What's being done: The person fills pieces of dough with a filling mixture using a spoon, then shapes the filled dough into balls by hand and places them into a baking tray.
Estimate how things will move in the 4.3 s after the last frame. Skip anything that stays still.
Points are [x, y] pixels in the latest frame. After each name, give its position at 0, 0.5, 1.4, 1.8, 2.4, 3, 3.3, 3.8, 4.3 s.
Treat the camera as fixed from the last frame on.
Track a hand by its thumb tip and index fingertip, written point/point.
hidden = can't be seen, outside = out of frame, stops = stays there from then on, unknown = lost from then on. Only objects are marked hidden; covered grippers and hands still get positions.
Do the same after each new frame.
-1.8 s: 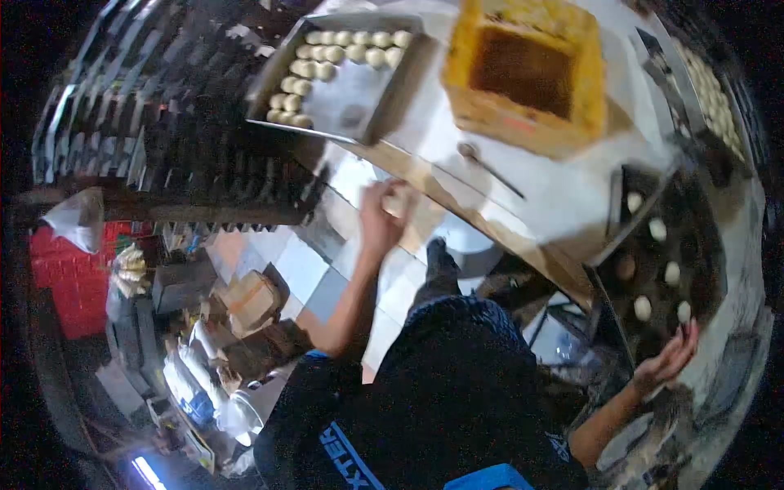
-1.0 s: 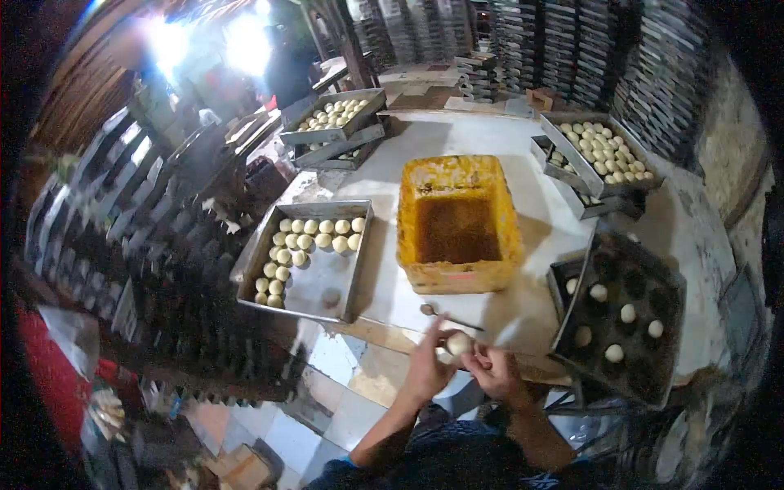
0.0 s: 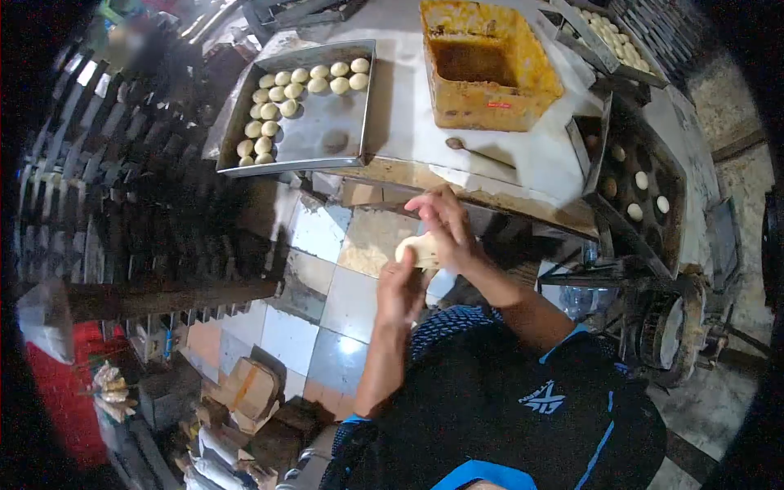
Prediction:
pale dough piece: [419, 251] [389, 155] [413, 109] [417, 90] [424, 89] [422, 86] [433, 106] [416, 117] [366, 215]
metal spoon: [478, 153] [472, 139] [454, 105] [465, 105] [468, 93] [470, 105] [457, 151] [463, 151] [470, 152]
left hand: [404, 251]/[423, 242] [368, 147]/[394, 148] [405, 103]/[402, 108] [408, 84]/[405, 87] [417, 83]/[416, 85] [411, 78]/[414, 82] [416, 98]/[426, 103] [400, 111]/[400, 108] [389, 231]/[356, 200]
right hand: [422, 210]/[415, 208] [488, 140]/[482, 132] [461, 87]/[463, 90] [474, 88]/[481, 90] [486, 69]/[486, 77] [487, 61]/[484, 68] [481, 129]/[464, 102] [452, 129]/[447, 120] [379, 235]/[377, 217]

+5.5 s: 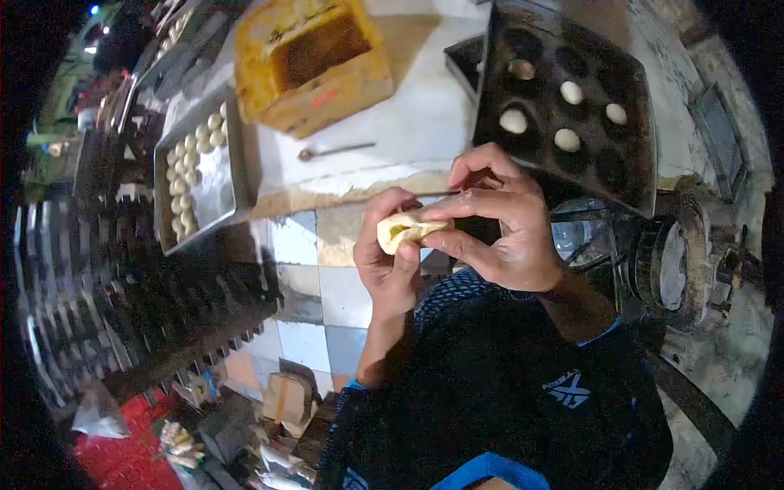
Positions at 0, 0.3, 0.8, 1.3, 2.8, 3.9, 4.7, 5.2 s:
pale dough piece: [408, 230] [528, 142] [522, 109] [434, 121] [508, 129] [280, 338] [295, 315] [389, 238]
left hand: [407, 249]/[394, 191] [520, 159]/[497, 112] [517, 115]/[487, 80] [458, 139]/[390, 107] [526, 163]/[476, 105] [276, 344]/[268, 322] [308, 322]/[275, 294] [412, 236]/[379, 208]
right hand: [436, 238]/[439, 210] [561, 162]/[565, 141] [555, 107]/[538, 111] [456, 148]/[447, 123] [534, 146]/[533, 121] [290, 331]/[280, 318] [320, 350]/[311, 335] [456, 241]/[416, 211]

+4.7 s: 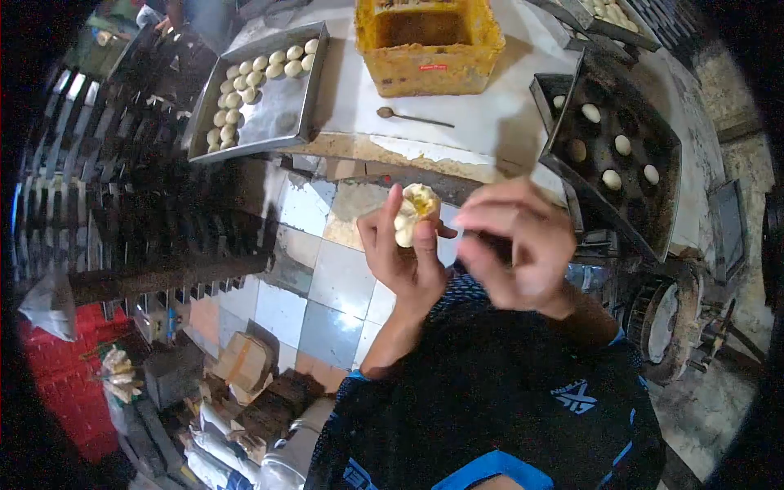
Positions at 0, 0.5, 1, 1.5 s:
pale dough piece: [414, 213] [530, 171] [565, 138] [402, 164]
left hand: [430, 222]/[397, 186] [537, 181]/[523, 148] [570, 137]/[561, 122] [385, 170]/[384, 150]
right hand: [467, 238]/[469, 217] [577, 191]/[560, 156] [622, 174]/[602, 157] [504, 128]/[470, 93]

